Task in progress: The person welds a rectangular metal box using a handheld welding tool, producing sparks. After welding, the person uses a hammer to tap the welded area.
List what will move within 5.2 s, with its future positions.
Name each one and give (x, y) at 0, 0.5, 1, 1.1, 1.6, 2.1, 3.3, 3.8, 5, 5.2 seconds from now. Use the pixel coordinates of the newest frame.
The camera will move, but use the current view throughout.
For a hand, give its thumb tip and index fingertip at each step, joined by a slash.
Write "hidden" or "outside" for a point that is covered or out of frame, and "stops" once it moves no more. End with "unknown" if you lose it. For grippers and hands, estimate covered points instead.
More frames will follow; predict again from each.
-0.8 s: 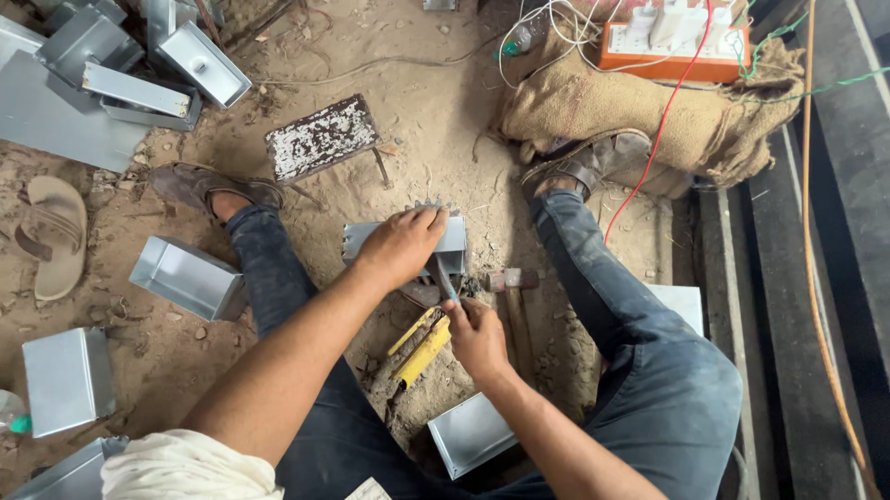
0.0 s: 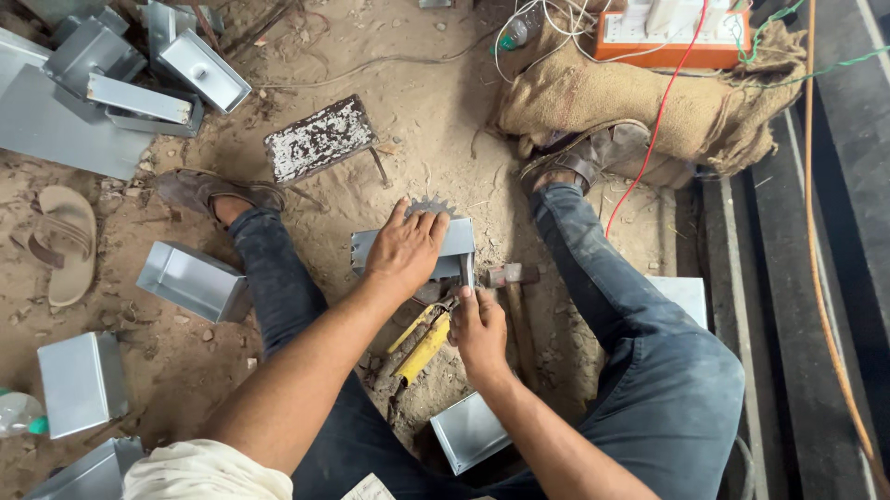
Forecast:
rectangular sheet-metal box: (413, 250) (414, 250) (411, 247) (413, 243) (414, 239) (413, 240) (398, 241) stops
flat steel chisel bar: (467, 278) (470, 279) (461, 292) (457, 313) (506, 264) (492, 270) (500, 313) (444, 282) (454, 288) (453, 287)
left hand: (429, 237)/(438, 211) (427, 238)/(440, 211) (424, 234)/(435, 211) (420, 234)/(437, 211) (416, 233)/(439, 207) (421, 228)/(436, 204) (456, 238)/(438, 190) (450, 200)/(441, 207) (438, 249)/(435, 211) (436, 248)/(433, 211)
right hand: (465, 289)/(459, 304) (474, 290)/(462, 301) (464, 311)/(459, 324) (464, 325)/(468, 337) (502, 289)/(508, 276) (487, 290)/(495, 272) (496, 334)/(481, 342) (450, 293)/(447, 308) (453, 301)/(464, 316) (452, 302)/(464, 320)

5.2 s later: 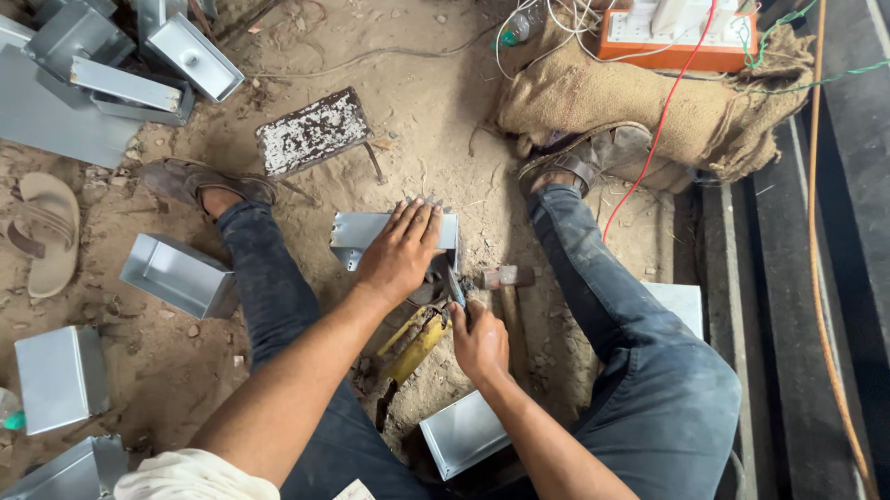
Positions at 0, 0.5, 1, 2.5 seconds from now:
left hand: (438, 249)/(435, 211) (431, 246)/(435, 211) (441, 249)/(436, 208) (427, 272)/(431, 212)
right hand: (454, 305)/(466, 323) (458, 305)/(468, 311) (459, 301)/(466, 302) (465, 293)/(453, 304)

